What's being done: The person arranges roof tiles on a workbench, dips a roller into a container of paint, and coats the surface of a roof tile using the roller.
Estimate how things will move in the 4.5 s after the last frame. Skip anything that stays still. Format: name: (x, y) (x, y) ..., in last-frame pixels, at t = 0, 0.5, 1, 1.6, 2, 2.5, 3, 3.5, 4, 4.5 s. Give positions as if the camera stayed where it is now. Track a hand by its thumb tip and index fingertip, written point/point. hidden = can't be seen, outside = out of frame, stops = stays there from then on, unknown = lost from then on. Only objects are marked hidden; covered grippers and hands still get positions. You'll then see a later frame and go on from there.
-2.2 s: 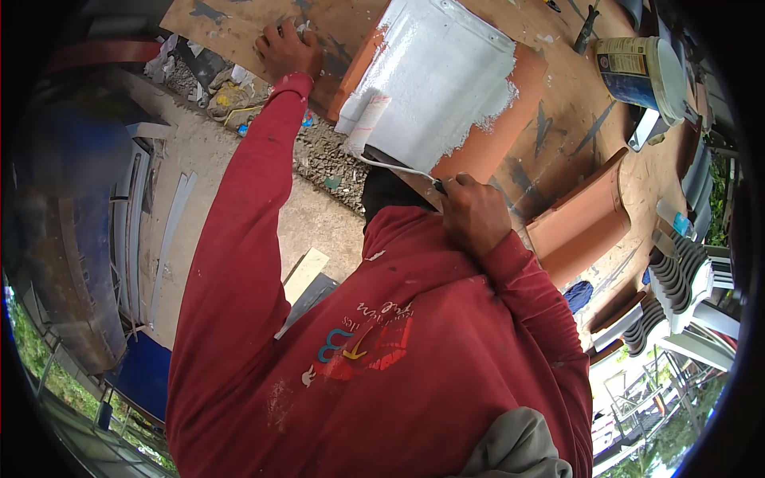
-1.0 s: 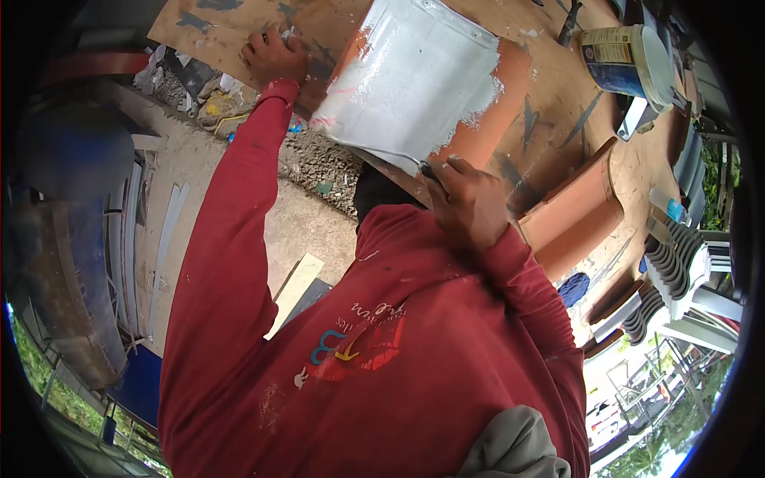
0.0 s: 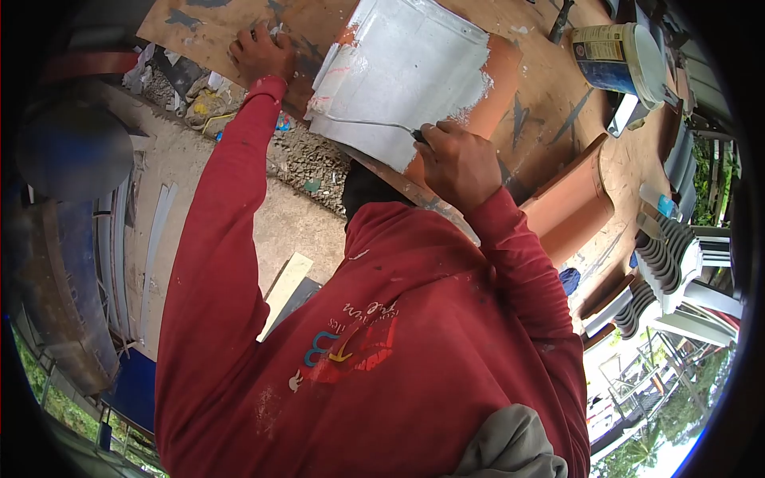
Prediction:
small paint roller with black handle: (361, 122) (376, 129) (450, 147) (468, 127) (386, 79) (384, 80) (387, 74) (402, 71) (482, 121) (527, 86)
right hand: (423, 147)/(430, 141) (437, 149)/(447, 150) (511, 176)/(519, 178) (519, 158)/(525, 158) (449, 104)/(461, 114) (444, 102)/(450, 106) (451, 93)/(452, 91) (456, 83)/(459, 81) (535, 141)/(542, 144) (498, 114)/(481, 118)

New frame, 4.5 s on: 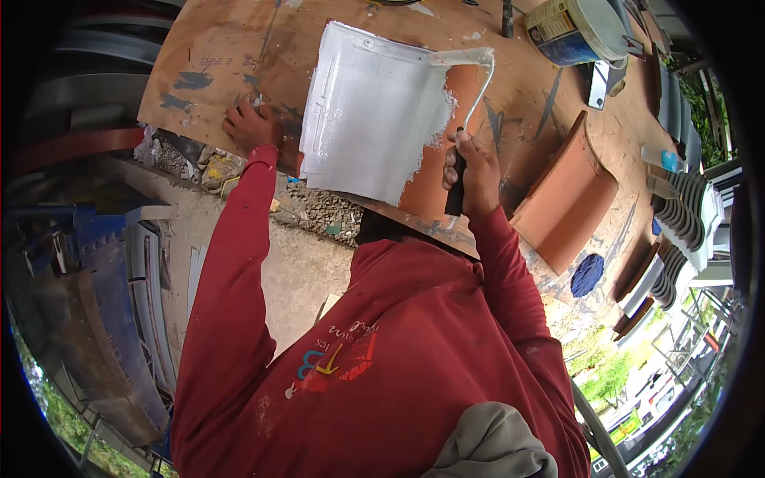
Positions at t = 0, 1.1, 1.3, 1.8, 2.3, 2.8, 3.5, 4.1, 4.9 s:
small paint roller with black handle: (480, 96) (465, 127) (458, 126) (419, 263) (412, 247) (464, 150) (427, 252) (481, 127) (437, 279)
right hand: (460, 132)/(448, 139) (443, 162)/(427, 171) (440, 155)/(426, 167) (395, 301)/(390, 305) (394, 290)/(395, 297) (442, 184)/(424, 190) (405, 293)/(399, 297) (462, 152)/(450, 165) (420, 317)/(408, 327)

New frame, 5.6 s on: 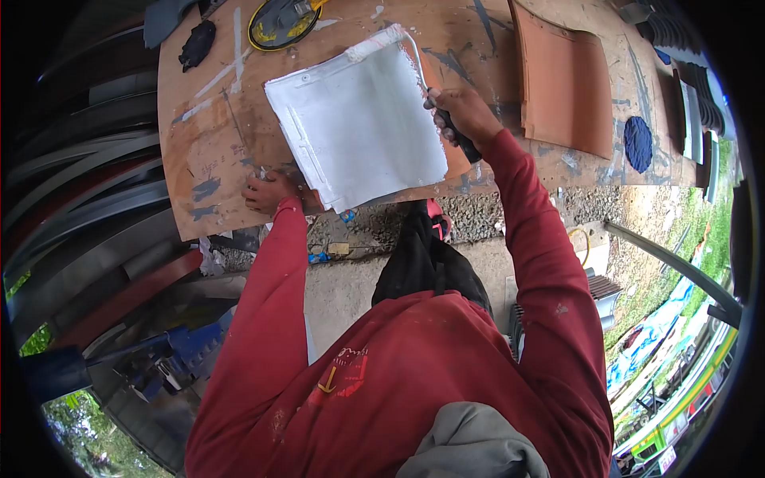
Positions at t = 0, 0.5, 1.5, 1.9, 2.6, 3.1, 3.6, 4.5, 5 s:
small paint roller with black handle: (418, 66) (491, 228) (420, 51) (472, 153) (447, 77) (501, 183) (448, 62) (469, 82) (463, 71)
left hand: (268, 176)/(251, 180) (268, 176)/(251, 179) (268, 177)/(252, 182) (268, 178)/(253, 181) (308, 204)/(315, 200) (312, 201)/(317, 205) stops
right hand: (431, 92)/(431, 111) (496, 268)/(489, 282) (433, 79)/(430, 99) (487, 192)/(481, 211) (464, 100)/(454, 118) (527, 219)/(528, 243) (467, 94)/(466, 118) (492, 110)/(479, 130) (486, 96)/(472, 114)

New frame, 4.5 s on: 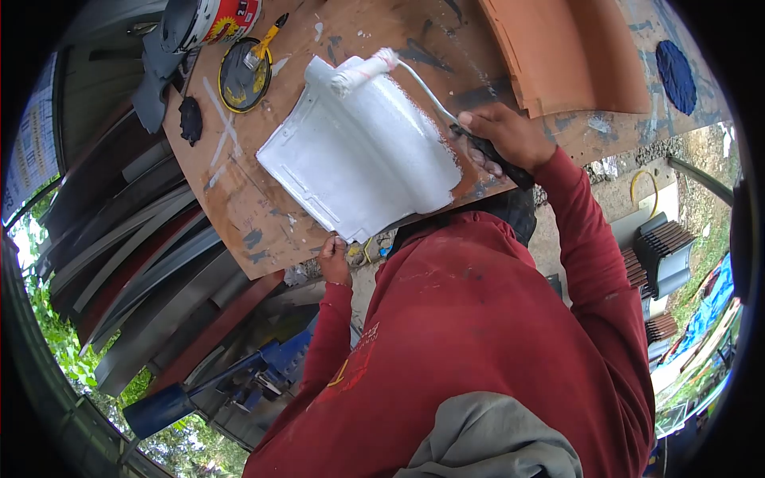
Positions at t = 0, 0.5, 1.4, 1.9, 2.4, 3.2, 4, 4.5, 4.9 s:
small paint roller with black handle: (424, 90) (416, 75) (474, 142) (539, 200) (476, 165) (487, 161) (286, 108) (325, 108) (508, 150)
white-painted curved roof tile: (361, 153) (358, 152) (364, 149) (362, 147) (363, 148) (363, 149) (360, 148) (361, 149) (347, 170)
left hand: (339, 236)/(344, 240) (339, 237)/(344, 239) (338, 236)/(342, 238) (335, 234)/(341, 237) (338, 234)/(342, 230) (340, 235)/(340, 230) (341, 233)/(345, 226) (339, 235)/(346, 228) (308, 257)/(319, 238)
right hand: (462, 115)/(459, 142) (454, 96)/(447, 122) (506, 178)/(490, 197) (569, 237)/(556, 250) (532, 188)/(541, 196) (539, 190)/(549, 205) (336, 126)/(362, 132) (382, 145)/(392, 145) (538, 224)/(523, 207)

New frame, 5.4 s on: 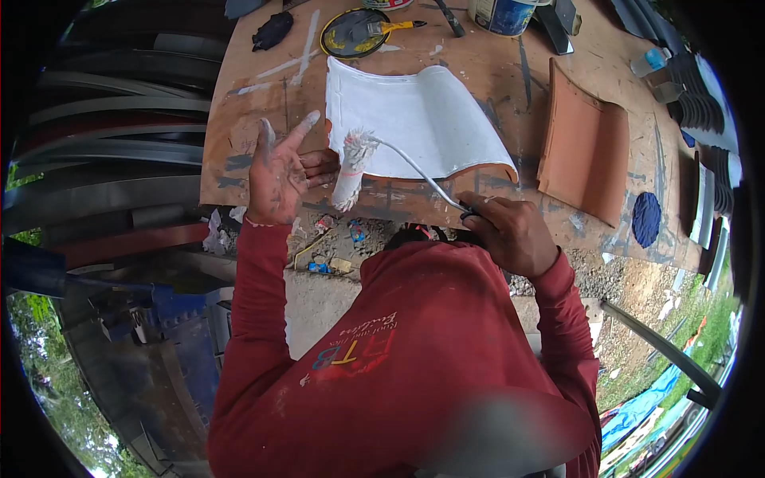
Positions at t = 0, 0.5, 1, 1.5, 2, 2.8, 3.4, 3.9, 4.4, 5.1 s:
small paint roller with black handle: (404, 159) (447, 156) (523, 152) (530, 163) (548, 173) (532, 185) (553, 172) (583, 137) (584, 168) (587, 182)
white-painted curved roof tile: (412, 123) (419, 115) (427, 110) (427, 107) (426, 113) (423, 110) (405, 146) (406, 147) (404, 151) (394, 140)
left hand: (258, 123)/(317, 121) (246, 107)/(313, 100) (241, 88)/(308, 84) (246, 84)/(309, 82) (244, 88)/(303, 87) (247, 90)/(306, 88) (324, 201)/(344, 199) (328, 232)/(355, 222) (334, 233)/(361, 228) (310, 214)/(344, 214)
right hand: (470, 222)/(463, 194) (504, 213)/(501, 190) (584, 201)/(578, 181) (587, 206)/(587, 184) (599, 219)/(598, 202) (549, 234)/(546, 220) (548, 217)/(534, 217) (565, 168)/(565, 159) (584, 142)/(587, 135) (446, 59)/(446, 79)

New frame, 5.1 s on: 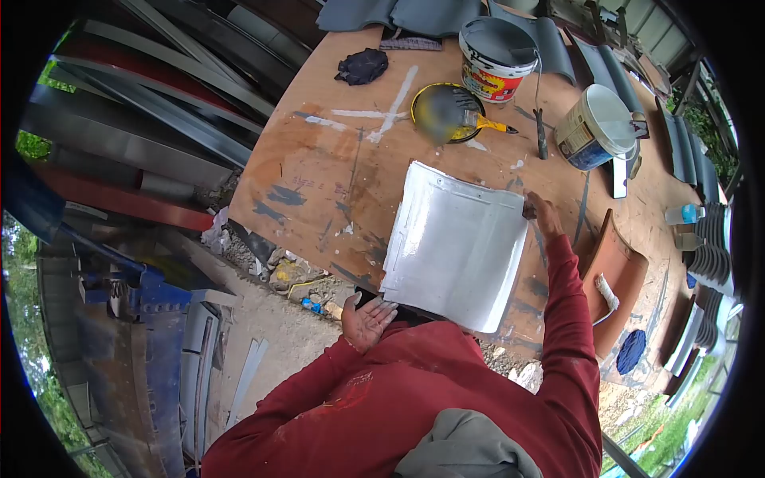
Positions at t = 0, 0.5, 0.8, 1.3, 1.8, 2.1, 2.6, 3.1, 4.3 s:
small paint roller with black handle: (604, 317) (604, 317) (604, 317) (604, 317) (604, 317) (604, 317) (604, 317) (604, 317) (613, 365)
white-painted curved roof tile: (457, 247) (362, 171) (325, 107) (339, 81) stops
left hand: (356, 292)/(383, 297) (269, 202)/(295, 202) (246, 144)/(267, 140) (257, 115)/(263, 109) (316, 123)/(331, 120) (371, 146)/(387, 143) (533, 214)/(530, 206) (567, 217)/(565, 211) (574, 287)/(570, 286)
right hand: (531, 188)/(521, 203) (455, 121)/(447, 133) (406, 57)/(401, 69) (395, 50)/(405, 53) (444, 276)/(450, 275) (433, 396)/(426, 394) (450, 391)/(443, 388) (463, 393)/(452, 393) (580, 370)/(582, 370)

